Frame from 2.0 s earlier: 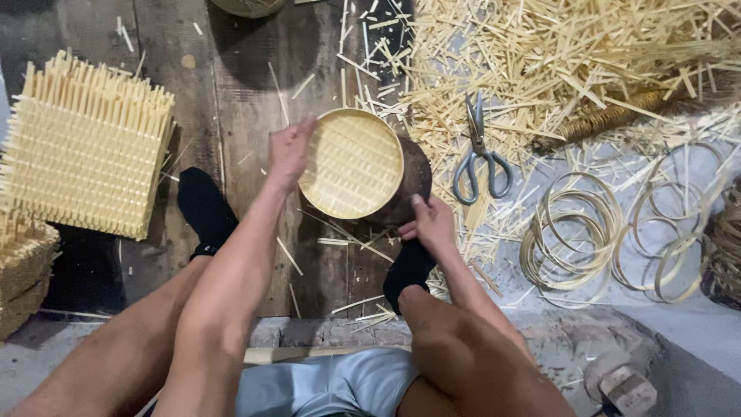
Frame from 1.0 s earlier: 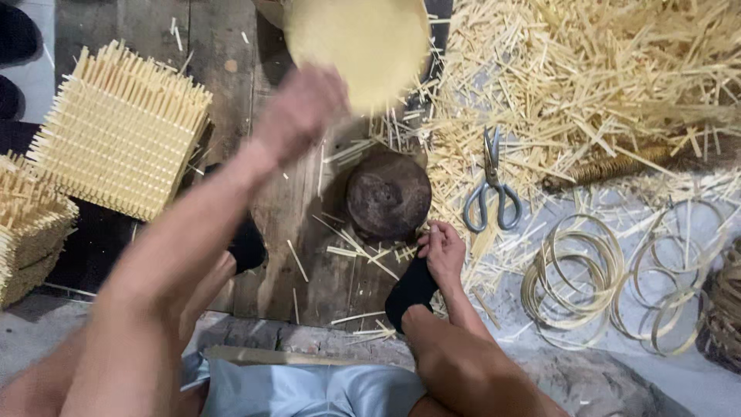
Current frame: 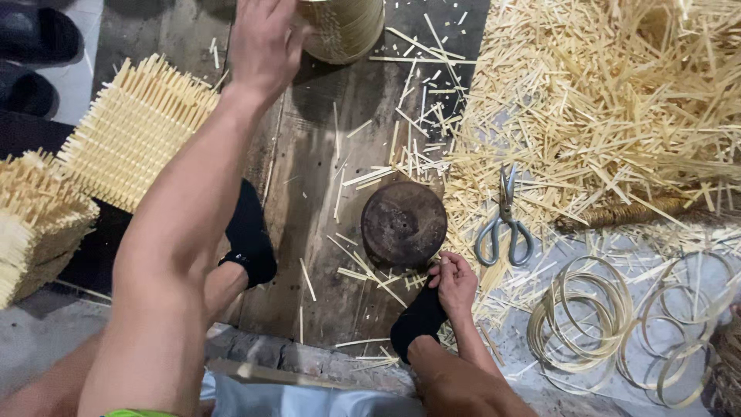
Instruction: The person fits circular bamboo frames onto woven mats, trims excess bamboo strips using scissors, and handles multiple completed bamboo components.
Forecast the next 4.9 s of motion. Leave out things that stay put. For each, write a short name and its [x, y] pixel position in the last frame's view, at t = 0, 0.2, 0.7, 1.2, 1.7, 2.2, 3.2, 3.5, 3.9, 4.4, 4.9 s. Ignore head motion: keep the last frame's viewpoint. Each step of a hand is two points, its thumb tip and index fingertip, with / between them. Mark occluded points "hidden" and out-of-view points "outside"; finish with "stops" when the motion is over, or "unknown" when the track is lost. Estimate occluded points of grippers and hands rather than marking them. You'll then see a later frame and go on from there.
woven bamboo mat: [133, 133] [133, 133] [134, 139] [369, 211] [386, 213] [393, 211] [430, 198] stops
thin bamboo ring: hidden hidden hidden hidden hidden hidden [625, 305] [658, 258] [571, 265] [449, 341] [481, 328]
left hand: [298, 34]/outside [241, 137]/[198, 92] [161, 159]/[155, 152] [360, 248]/[367, 240] [345, 213]/[338, 205] [350, 209]/[337, 189] [390, 251]/[410, 209] [484, 265]/[494, 232] [507, 248]/[517, 240] [470, 203]/[460, 243] [454, 176]/[438, 240]
right hand: [444, 259]/[438, 255] [445, 257]/[438, 254] [393, 262]/[386, 267] [439, 233]/[431, 233] [427, 235]/[430, 230] [423, 232]/[430, 221] [607, 331]/[613, 329] [650, 308]/[644, 304] [608, 267]/[643, 275] [453, 279]/[464, 271] [454, 243]/[455, 232]

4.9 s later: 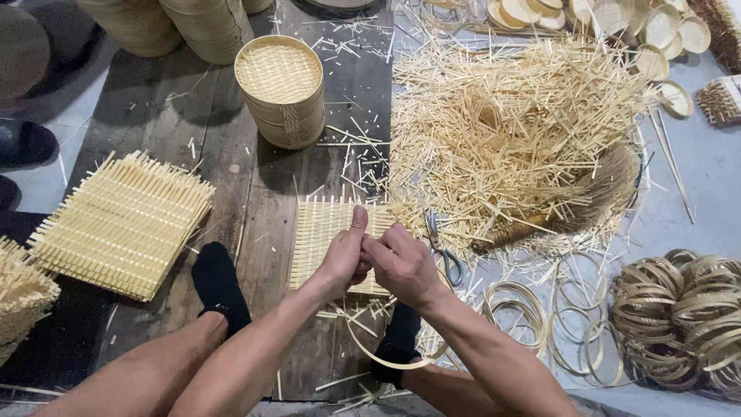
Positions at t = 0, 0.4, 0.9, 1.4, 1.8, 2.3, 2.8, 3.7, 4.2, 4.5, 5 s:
thin bamboo ring: [399, 310] [366, 230] [372, 249] [374, 224] [364, 216] [352, 222] [338, 260] [333, 269] [341, 249] [340, 245] [344, 236]
left hand: [359, 209]/[358, 255] [323, 187]/[339, 205] [344, 194]/[346, 213] [330, 189]/[339, 209] [312, 187]/[314, 206] [301, 200]/[308, 207] [301, 253]/[299, 250] [298, 273]/[292, 266] [304, 246]/[296, 241] [304, 240]/[298, 235] [321, 216]/[317, 209]
right hand: [367, 250]/[366, 240] [438, 195]/[418, 197] [433, 201]/[424, 223] [433, 200]/[420, 222] [428, 200]/[414, 222] [411, 212]/[398, 219] [373, 260]/[375, 255] [370, 263]/[373, 262] [376, 244]/[379, 242] [376, 239]/[380, 239] [343, 259]/[354, 226]

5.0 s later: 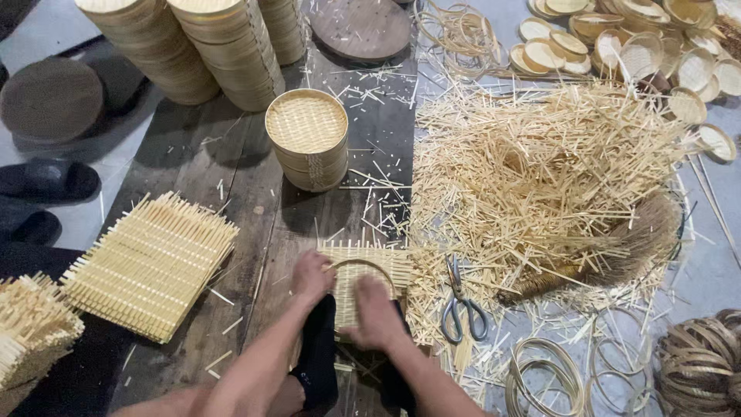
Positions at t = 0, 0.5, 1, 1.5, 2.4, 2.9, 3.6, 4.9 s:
dark round wooden mold: hidden hidden hidden hidden [354, 291] [327, 314] [357, 320] [355, 321]
woven bamboo mat: [359, 287] [367, 270] [365, 273] [355, 285] [374, 305] [355, 292] [369, 292] [363, 294]
thin bamboo ring: [357, 295] [360, 291] [357, 289] [353, 304] [337, 311] [327, 314] [357, 320] [355, 321]
gray metal scissors: [459, 301] [459, 301] [459, 301] [459, 301] [459, 301] [435, 300] [414, 317] [414, 310]
left hand: [335, 275]/[331, 267] [359, 256]/[359, 253] [357, 253]/[358, 254] [354, 263]/[351, 263] [347, 326]/[358, 305] [357, 327]/[327, 290] [382, 347]/[365, 299] [376, 353]/[359, 303]
right hand: [354, 321]/[366, 286] [331, 332]/[343, 291] [334, 329]/[339, 288] [362, 266]/[361, 270] [484, 316]/[489, 320] [429, 342]/[447, 329] [411, 351]/[429, 336] [420, 340]/[431, 332]

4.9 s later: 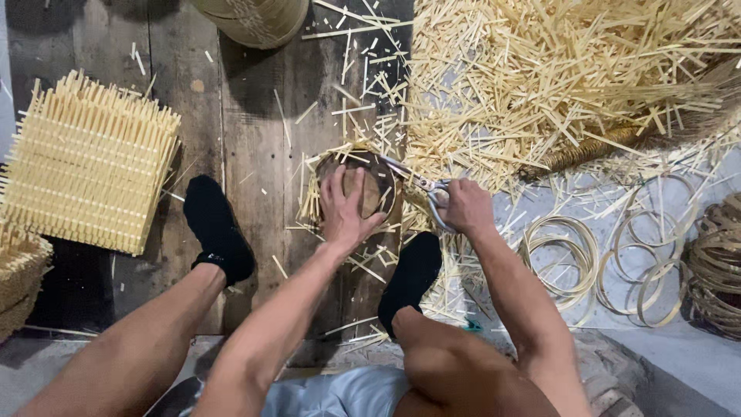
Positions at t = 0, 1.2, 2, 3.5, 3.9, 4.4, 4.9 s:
dark round wooden mold: [355, 189] [356, 202] [362, 205] [353, 204] [358, 206] [361, 217] [358, 219]
thin bamboo ring: [355, 189] [356, 202] [362, 205] [353, 204] [358, 206] [361, 217] [358, 219]
gray metal scissors: [426, 188] [421, 190] [419, 193] [428, 195] [475, 181] [470, 174] [470, 174]
left hand: [382, 220]/[359, 168] [363, 233]/[382, 185] [369, 239]/[380, 178] [364, 243]/[388, 198] [367, 181]/[351, 155] [376, 176]/[369, 172] [322, 205]/[317, 201]
right hand: [435, 198]/[450, 187] [431, 200]/[444, 191] [425, 203]/[442, 190] [433, 201]/[446, 193] [457, 212]/[486, 198] [399, 205]/[402, 210] [397, 219]/[400, 223]

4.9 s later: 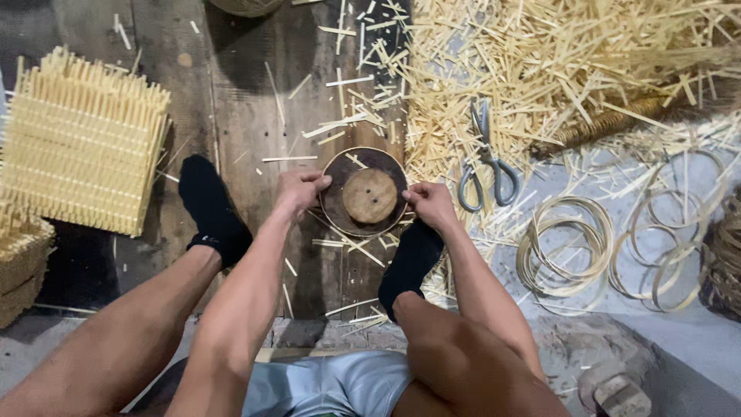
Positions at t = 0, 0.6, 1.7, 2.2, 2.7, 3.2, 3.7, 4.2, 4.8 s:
dark round wooden mold: [365, 192] [363, 174] [451, 180] [475, 191] [472, 189] [470, 192] [372, 154] [353, 152] [353, 152]
woven bamboo mat: hidden hidden [339, 156] [357, 135] outside outside hidden hidden hidden
thin bamboo ring: [365, 192] [363, 174] [339, 156] [357, 135] outside outside hidden hidden hidden
woven bamboo mat: [81, 142] [81, 142] [81, 142] [81, 142] [81, 142] [81, 142] [81, 142] [81, 142] [58, 96]
left hand: [328, 177]/[323, 174] [345, 204]/[348, 200] [298, 126]/[303, 130] [344, 188]/[355, 167] outside outside [334, 148]/[331, 134] [118, 172]/[60, 131] [56, 127]/[81, 141]
right hand: [405, 193]/[408, 196] [395, 197]/[397, 208] [459, 189]/[469, 169] [457, 194]/[502, 169] [455, 190]/[502, 166] [455, 192]/[503, 169] [421, 148]/[400, 146] [402, 183]/[396, 181] [399, 179]/[394, 179]

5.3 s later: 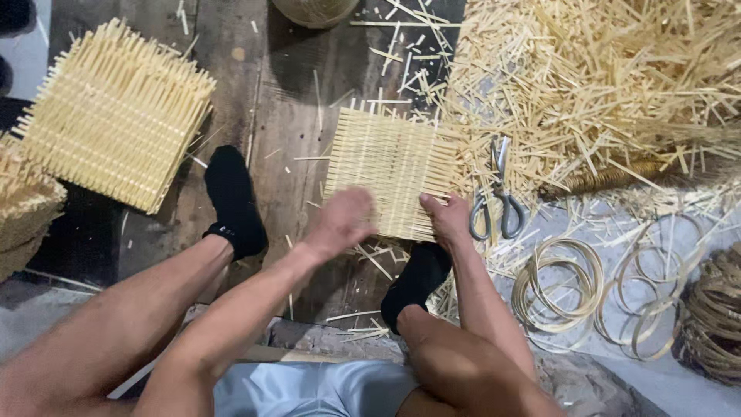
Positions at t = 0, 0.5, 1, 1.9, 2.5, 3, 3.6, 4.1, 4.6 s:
thin bamboo ring: hidden hidden hidden [601, 248] [497, 302] [479, 292] [425, 188] [407, 208] [398, 172]
left hand: [372, 226]/[370, 201] [339, 176]/[320, 150] [367, 215]/[393, 182] [449, 202]/[463, 161] [444, 184]/[439, 193] [456, 163]/[436, 217] [347, 120]/[361, 138] [388, 141]/[382, 162] [354, 135]/[353, 138]
right hand: [422, 198]/[424, 192] [421, 195]/[423, 189] [466, 204]/[475, 198] [605, 274]/[622, 244] [488, 241]/[501, 228] [458, 215]/[462, 214] [523, 158]/[487, 164] [475, 161]/[482, 188] [448, 176]/[453, 171]

